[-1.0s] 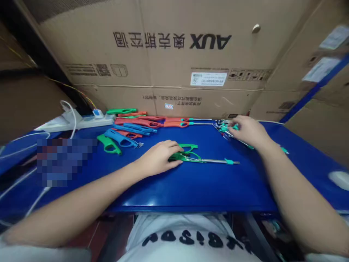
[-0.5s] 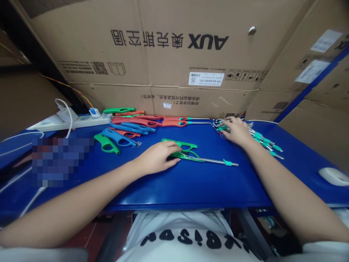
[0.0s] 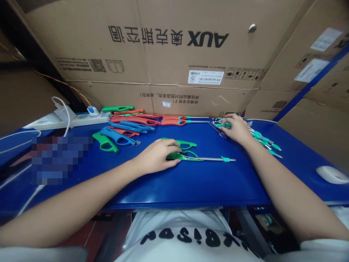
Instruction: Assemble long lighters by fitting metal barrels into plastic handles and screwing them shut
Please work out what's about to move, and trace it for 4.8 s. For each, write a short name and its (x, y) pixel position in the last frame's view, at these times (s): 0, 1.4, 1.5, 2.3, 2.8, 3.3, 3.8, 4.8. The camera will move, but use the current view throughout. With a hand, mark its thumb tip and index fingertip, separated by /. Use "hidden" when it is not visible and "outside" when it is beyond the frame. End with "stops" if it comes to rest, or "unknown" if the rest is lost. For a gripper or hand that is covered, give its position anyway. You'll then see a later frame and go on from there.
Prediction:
left hand: (179, 160)/(181, 154) (183, 158)/(184, 159) (183, 158)/(184, 158) (186, 162)/(186, 162) (184, 166)/(185, 168) (182, 163)/(181, 156) (186, 159)/(183, 159) (180, 162)/(180, 155)
right hand: (220, 128)/(221, 127) (196, 153)/(196, 153) (196, 153)/(196, 154) (197, 152)/(196, 154) (197, 150)/(196, 152) (194, 154)/(192, 155) stops

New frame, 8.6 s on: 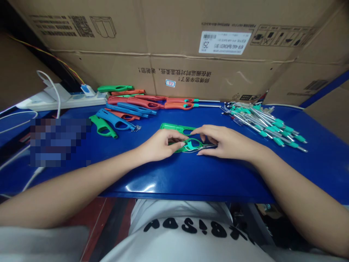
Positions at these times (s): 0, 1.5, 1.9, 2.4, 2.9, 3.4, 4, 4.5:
small white igniter part: hidden hidden (205, 122) (183, 119) (178, 121) (183, 129) (183, 135) (183, 135)
left hand: (186, 144)/(191, 141) (180, 148)/(192, 145) (188, 140)/(191, 112) (184, 128)/(185, 124) (180, 122)/(177, 127) (185, 128)/(181, 133) (191, 138)/(188, 136) (191, 137)/(188, 137)
right hand: (198, 155)/(191, 136) (243, 115)/(246, 114) (203, 121)/(209, 119) (192, 138)/(193, 123) (190, 149)/(188, 148) (196, 133)/(197, 133) (193, 136)/(192, 138) (193, 135)/(194, 138)

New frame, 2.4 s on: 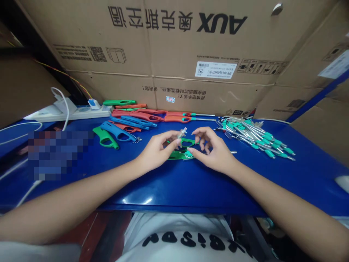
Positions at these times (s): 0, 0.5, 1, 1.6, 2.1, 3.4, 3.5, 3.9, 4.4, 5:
small white igniter part: (182, 132) (178, 134) (183, 141) (182, 147) (182, 147) (187, 148) stops
left hand: (183, 141)/(184, 137) (180, 135)/(176, 140) (184, 140)/(180, 145) (189, 150)/(187, 148) (189, 149)/(187, 148) (190, 149)/(190, 151) (189, 149)/(189, 153) (191, 150)/(189, 149) (190, 151)/(191, 148) (187, 152)/(188, 147)
right hand: (190, 150)/(192, 136) (188, 160)/(186, 159) (194, 145)/(195, 145) (192, 148)/(191, 150) (192, 147)/(193, 150) (190, 149)/(195, 150) (189, 149)/(194, 150) (190, 148)/(196, 150) (191, 147)/(196, 147) (192, 144)/(197, 148)

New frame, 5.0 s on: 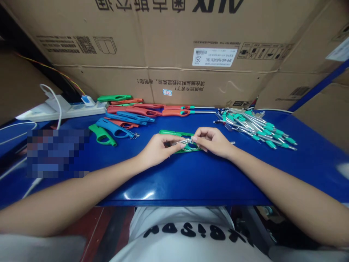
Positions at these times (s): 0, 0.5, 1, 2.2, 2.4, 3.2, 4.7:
small white igniter part: (185, 141) (184, 142) (180, 147) hidden hidden hidden hidden
left hand: (186, 146)/(187, 141) (184, 146)/(184, 140) (179, 152)/(178, 149) (181, 151)/(181, 151) (182, 151)/(180, 151) (182, 151)/(180, 150) (182, 152)/(194, 150)
right hand: (191, 138)/(196, 142) (189, 137)/(194, 144) (199, 124)/(198, 133) (187, 145)/(188, 136) (187, 145)/(188, 135) (186, 145)/(189, 128) (199, 147)/(198, 147)

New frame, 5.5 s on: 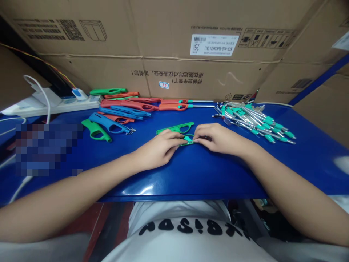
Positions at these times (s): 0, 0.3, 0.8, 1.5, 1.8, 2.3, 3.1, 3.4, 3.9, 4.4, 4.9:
right hand: (195, 140)/(195, 145) (195, 141)/(196, 145) (197, 141)/(196, 146) (201, 141)/(199, 143) (201, 142)/(198, 146) (199, 147)/(195, 147) (198, 151)/(192, 148) (198, 148)/(192, 148) (197, 145)/(193, 147) stops

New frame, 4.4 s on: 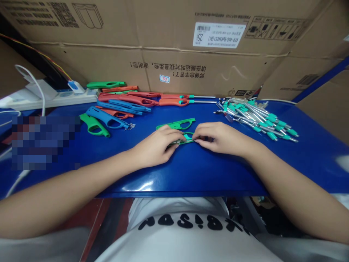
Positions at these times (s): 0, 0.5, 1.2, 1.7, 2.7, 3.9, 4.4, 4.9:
right hand: (198, 141)/(193, 143) (196, 142)/(190, 143) (195, 139)/(193, 141) (196, 139)/(194, 141) (193, 147)/(185, 145) (193, 145)/(189, 144) (193, 145)/(191, 143) (193, 143)/(191, 140)

